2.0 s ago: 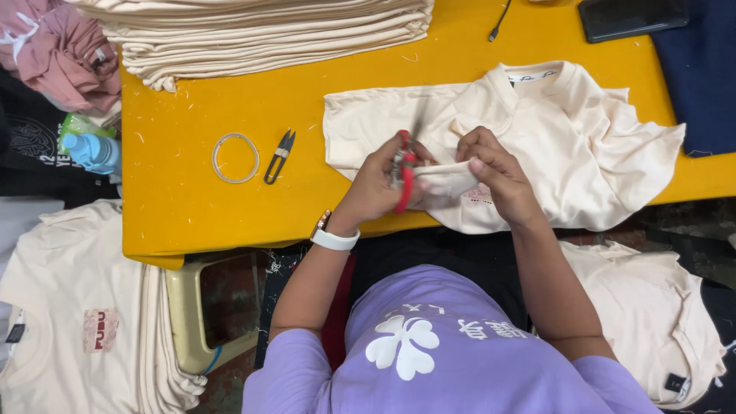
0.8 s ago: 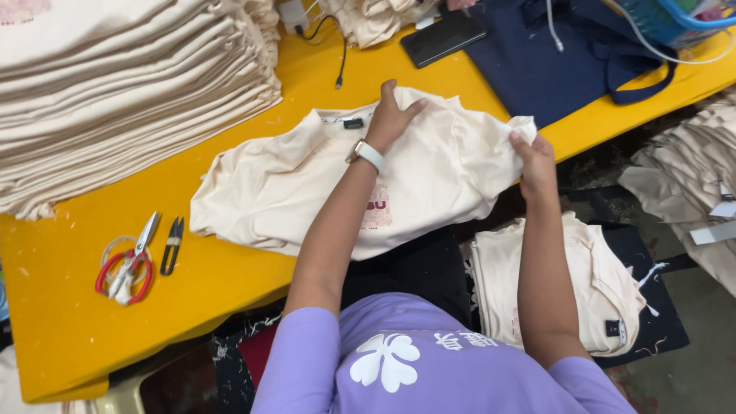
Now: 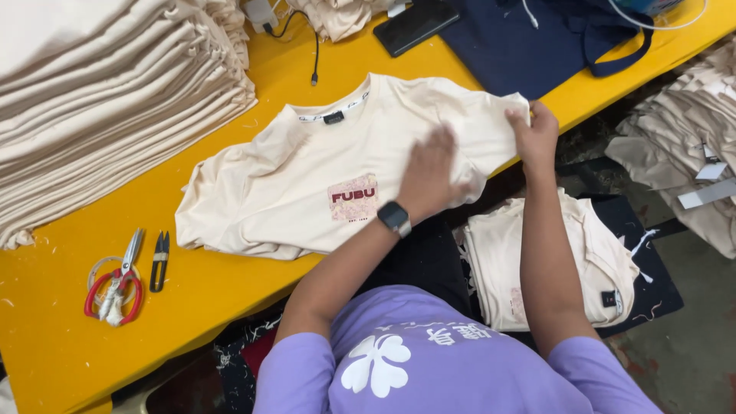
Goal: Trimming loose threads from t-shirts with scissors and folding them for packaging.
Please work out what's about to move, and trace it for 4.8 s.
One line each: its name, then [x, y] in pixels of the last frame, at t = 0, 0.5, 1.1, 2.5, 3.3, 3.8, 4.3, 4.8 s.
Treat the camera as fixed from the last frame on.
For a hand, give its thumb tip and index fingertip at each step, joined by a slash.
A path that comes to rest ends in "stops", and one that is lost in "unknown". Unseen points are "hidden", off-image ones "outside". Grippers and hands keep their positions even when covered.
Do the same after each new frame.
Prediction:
cream FUBU t-shirt: [354, 167] [335, 181] [334, 180] [322, 182] [320, 190] [320, 181] [316, 191] [320, 187]
left hand: [473, 185]/[452, 131] [319, 157]/[312, 158] [297, 200]/[299, 188] [281, 221]/[281, 187] [333, 236]/[319, 210] [334, 222]/[336, 209] [389, 271]/[418, 246] [343, 257]/[358, 248]
right hand: [513, 109]/[520, 106] [421, 114]/[397, 101] [398, 169]/[389, 162] [452, 185]/[428, 176] [471, 182]/[438, 187] [437, 208]/[389, 180] [424, 166]/[424, 166] [422, 196]/[427, 171]

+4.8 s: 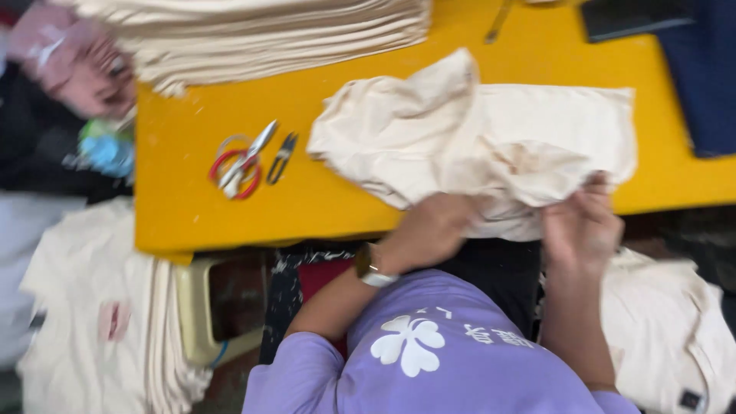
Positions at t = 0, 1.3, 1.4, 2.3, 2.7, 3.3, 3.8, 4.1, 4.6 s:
red-handled scissors: [244, 163] [476, 136] [469, 146] [476, 195] [480, 198] [483, 198] [486, 199] [490, 195] [466, 173]
left hand: [464, 222]/[483, 220] [490, 153]/[478, 135] [485, 171]/[473, 139] [464, 224]/[471, 188] [465, 228]/[468, 198] [466, 229]/[471, 202] [469, 231]/[477, 205] [476, 228]/[481, 199] [482, 196]/[469, 165]
right hand: [578, 197]/[600, 173] [511, 140]/[539, 104] [501, 147]/[530, 106] [509, 176]/[547, 134] [512, 177]/[550, 135] [519, 174]/[548, 142] [523, 176]/[552, 144] [521, 173]/[554, 139] [509, 183]/[554, 138]

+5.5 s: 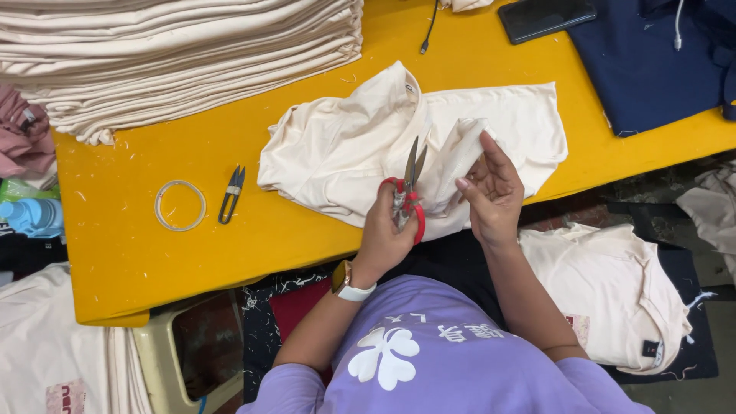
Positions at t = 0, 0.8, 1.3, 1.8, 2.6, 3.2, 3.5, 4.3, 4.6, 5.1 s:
red-handled scissors: [407, 193] [426, 213] [422, 211] [421, 195] [418, 203] [422, 206] [431, 206] [421, 209] [427, 214] [437, 211]
left hand: [422, 208]/[410, 190] [418, 243]/[417, 217] [420, 239]/[417, 211] [433, 209]/[426, 192] [434, 219]/[424, 199] [420, 235]/[415, 205] [421, 238]/[423, 212] [418, 239]/[418, 212] [421, 247]/[419, 219] [428, 245]/[428, 218]
right hand: [455, 184]/[485, 139] [457, 189]/[492, 141] [456, 189]/[491, 142] [475, 174]/[496, 139] [470, 177]/[496, 140] [464, 182]/[494, 141] [463, 184]/[496, 144] [476, 178]/[494, 147] [475, 185]/[490, 152] [470, 188]/[494, 152]

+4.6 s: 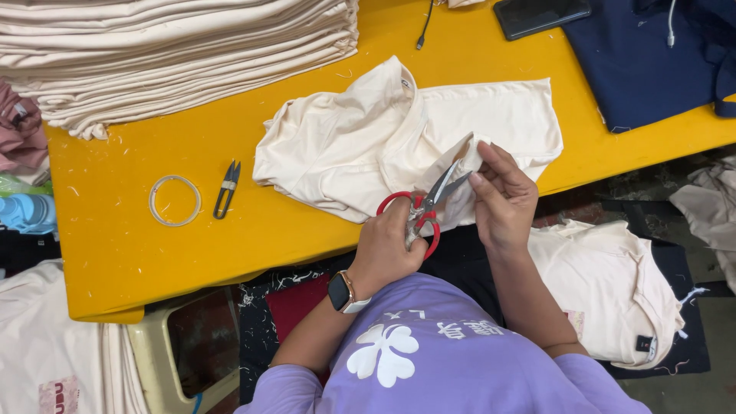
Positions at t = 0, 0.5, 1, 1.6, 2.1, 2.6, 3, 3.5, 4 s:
red-handled scissors: [423, 207] [433, 204] [428, 207] [430, 204] [431, 202] [434, 201] [434, 203] [432, 196] [410, 181]
left hand: [417, 240]/[415, 213] [424, 238]/[425, 212] [413, 236]/[421, 214] [417, 237]/[423, 207] [418, 235]/[424, 209] [423, 234]/[427, 207] [425, 236]/[427, 211] [433, 224]/[429, 201] [437, 200]/[418, 182]
right hand: [471, 178]/[486, 145] [467, 181]/[491, 145] [463, 181]/[477, 144] [465, 181]/[494, 137] [464, 180]/[495, 136] [464, 183]/[495, 142] [465, 180]/[492, 144] [462, 186]/[496, 140] [494, 176]/[522, 119]

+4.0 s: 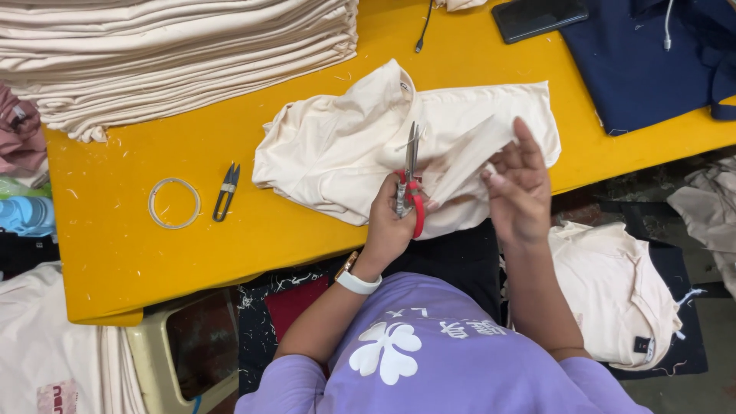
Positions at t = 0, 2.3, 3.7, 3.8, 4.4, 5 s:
cream FUBU t-shirt: [403, 144] [414, 158] [403, 133] [406, 129] stops
red-handled scissors: [409, 184] hidden [190, 194] stops
left hand: [437, 203]/[418, 185] [167, 31]/outside [363, 225]/[367, 200] [387, 207]/[382, 174] [380, 215]/[345, 180] [380, 216]/[347, 181]
right hand: [493, 179]/[520, 123] outside [465, 146]/[457, 139] [394, 169]/[383, 154] [362, 169]/[368, 164] [366, 166]/[371, 162]

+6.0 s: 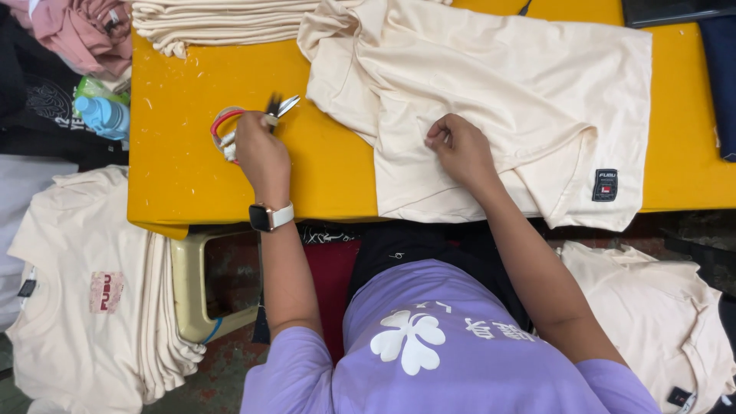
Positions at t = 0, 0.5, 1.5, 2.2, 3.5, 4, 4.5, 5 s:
black thread snips: [271, 113] [398, 132] [396, 139] [412, 143] [393, 146] [389, 148] [392, 147] [322, 131]
left hand: [259, 122]/[266, 120] [404, 136]/[401, 141] [404, 146]/[398, 141] [415, 151]/[408, 143] [405, 167]/[391, 146] [404, 170]/[390, 147] [408, 164]/[393, 147] [332, 138]/[323, 132]
right hand: [429, 143]/[433, 137] [427, 145]/[432, 137] [421, 146]/[428, 139] [425, 139]/[429, 137] [424, 148]/[430, 148] [428, 145]/[433, 143] [438, 146]/[439, 143] [463, 164]/[471, 172]

